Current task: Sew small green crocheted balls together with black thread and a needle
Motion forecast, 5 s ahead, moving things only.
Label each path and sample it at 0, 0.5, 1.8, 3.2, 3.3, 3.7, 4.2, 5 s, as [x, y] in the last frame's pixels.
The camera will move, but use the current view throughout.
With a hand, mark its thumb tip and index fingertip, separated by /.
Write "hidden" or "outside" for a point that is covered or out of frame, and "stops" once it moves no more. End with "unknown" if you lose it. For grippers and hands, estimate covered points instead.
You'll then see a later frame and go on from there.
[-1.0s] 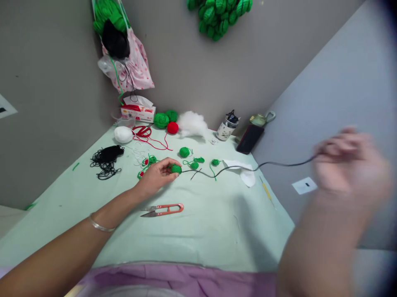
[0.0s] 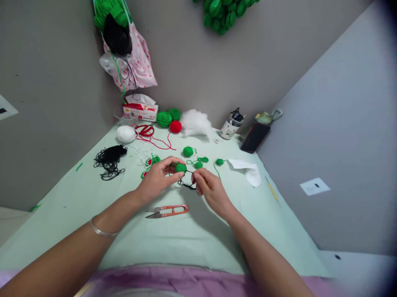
small green crocheted ball: [181, 168] [183, 172] [184, 175] [184, 179] [182, 175] [179, 168] [175, 163] [173, 163]
black thread with needle: [188, 183] [196, 197] [261, 191] [191, 202] [191, 201] stops
left hand: [185, 173]/[185, 166] [186, 178]/[187, 171] [187, 181]/[187, 174] [189, 185]/[190, 178] [189, 182]/[188, 176] [185, 172]/[181, 166] [181, 165]/[177, 162] [179, 163]/[176, 163]
right hand: [194, 172]/[193, 183] [199, 176]/[192, 181] [306, 192]/[282, 188] [189, 183]/[189, 185] [188, 180]/[186, 182] [188, 180]/[185, 179] [184, 181]/[184, 183] [184, 180]/[185, 182]

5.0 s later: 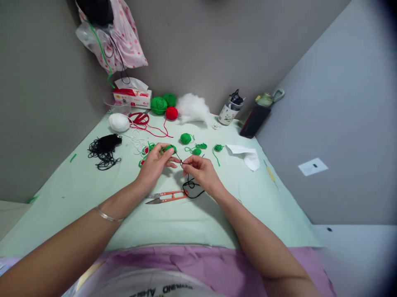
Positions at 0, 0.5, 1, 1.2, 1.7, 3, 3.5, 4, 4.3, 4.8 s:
small green crocheted ball: [170, 149] [172, 150] [170, 150] [175, 157] [172, 155] [181, 154] [182, 153] [177, 153] [179, 156] [181, 155]
black thread with needle: [190, 183] [191, 183] [192, 182] [192, 181] [194, 182] [197, 182] [195, 181] [192, 183] [195, 183] [199, 181]
left hand: [176, 149]/[173, 149] [176, 149]/[174, 150] [177, 151]/[173, 149] [184, 159]/[178, 152] [182, 161]/[181, 150] [182, 157]/[185, 148] [184, 157]/[185, 150] [182, 159]/[181, 150] [184, 161]/[187, 154] [181, 154]/[185, 150]
right hand: [182, 166]/[184, 168] [183, 165]/[185, 168] [184, 164]/[186, 166] [185, 163]/[188, 165] [188, 161]/[191, 163] [191, 157]/[194, 158] [193, 154]/[196, 157] [185, 161]/[182, 165] [185, 164]/[181, 169] [200, 158]/[197, 159]

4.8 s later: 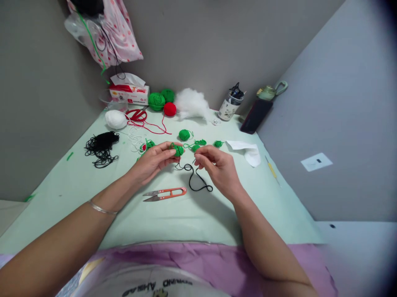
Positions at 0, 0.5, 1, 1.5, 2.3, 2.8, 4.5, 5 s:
small green crocheted ball: [177, 151] [178, 152] [179, 153] [179, 153] [178, 156] [178, 158] [162, 145] [149, 141]
black thread with needle: [196, 177] [193, 177] [191, 176] [192, 178] [183, 168] [208, 180] hidden hidden
left hand: [178, 150]/[182, 146] [179, 152]/[181, 151] [179, 152]/[181, 151] [182, 156]/[181, 150] [182, 159]/[180, 155] [181, 160]/[180, 157] [167, 149]/[165, 143] [153, 145]/[152, 140]
right hand: [198, 154]/[194, 156] [192, 160]/[188, 163] [188, 160]/[187, 164] [183, 160]/[188, 160] [234, 124]/[231, 133] [261, 119]/[253, 111] unknown

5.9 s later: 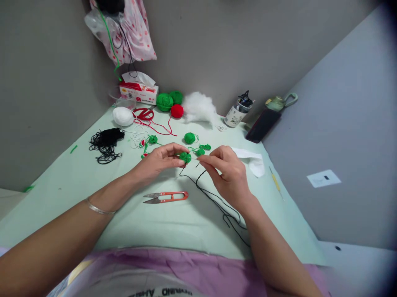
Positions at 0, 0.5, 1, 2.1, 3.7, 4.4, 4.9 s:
small green crocheted ball: [185, 158] [186, 158] [185, 160] [186, 161] [172, 149] [178, 152] [187, 164]
black thread with needle: [218, 203] [218, 202] [218, 203] [211, 197] [210, 179] [172, 193] [187, 196]
left hand: [186, 162]/[189, 152] [187, 164]/[190, 154] [186, 165]/[190, 156] [188, 167]/[188, 156] [175, 154]/[174, 146] [182, 156]/[176, 147] [195, 172]/[188, 160]
right hand: [206, 160]/[197, 161] [205, 161]/[197, 165] [206, 163]/[197, 167] [195, 163]/[193, 164] [245, 145]/[233, 139] [174, 222]/[172, 226] [193, 165]/[189, 170]

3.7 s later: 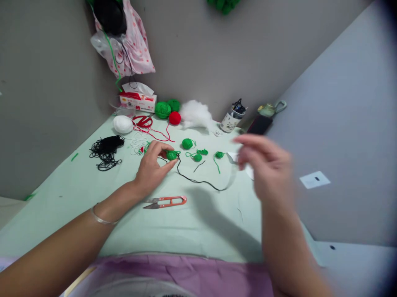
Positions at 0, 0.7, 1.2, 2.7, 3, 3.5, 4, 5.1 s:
small green crocheted ball: [171, 155] [176, 158] [186, 169] [185, 160] [184, 160] [186, 164] [186, 169] [180, 161]
black thread with needle: [207, 183] [172, 197] [186, 200] [186, 199] [186, 199] [187, 196] [188, 195] hidden
left hand: [174, 160]/[173, 152] [181, 162]/[175, 153] [193, 177]/[186, 166] [187, 164]/[187, 153] [188, 165]/[186, 155] [190, 168]/[185, 161] [189, 175]/[191, 168] [183, 167]/[185, 158]
right hand: [237, 151]/[227, 146] [174, 224]/[172, 229] [191, 171]/[188, 175] [194, 174]/[191, 177] [193, 174]/[191, 178] [191, 170]/[192, 174] [194, 171]/[192, 174] unknown

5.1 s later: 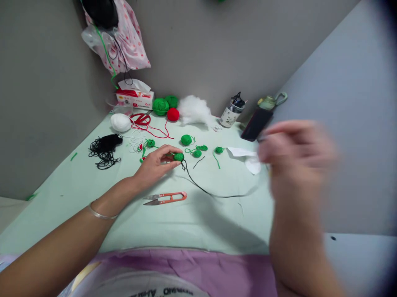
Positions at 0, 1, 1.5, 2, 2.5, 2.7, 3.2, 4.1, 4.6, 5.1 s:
small green crocheted ball: [179, 157] [182, 160] [183, 160] [186, 165] [184, 160] [183, 158] [183, 161] [165, 143] [114, 125] [166, 142]
black thread with needle: hidden [192, 180] [197, 185] [196, 186] [197, 184] [197, 184] [185, 186] [205, 180] [221, 185] [234, 189]
left hand: [181, 163]/[183, 154] [184, 161]/[187, 157] [185, 164]/[186, 156] [189, 170]/[188, 162] [185, 162]/[188, 156] [185, 161]/[186, 153] [186, 163]/[188, 158] [168, 144]/[168, 140] [116, 121]/[112, 121] [164, 140]/[168, 135]

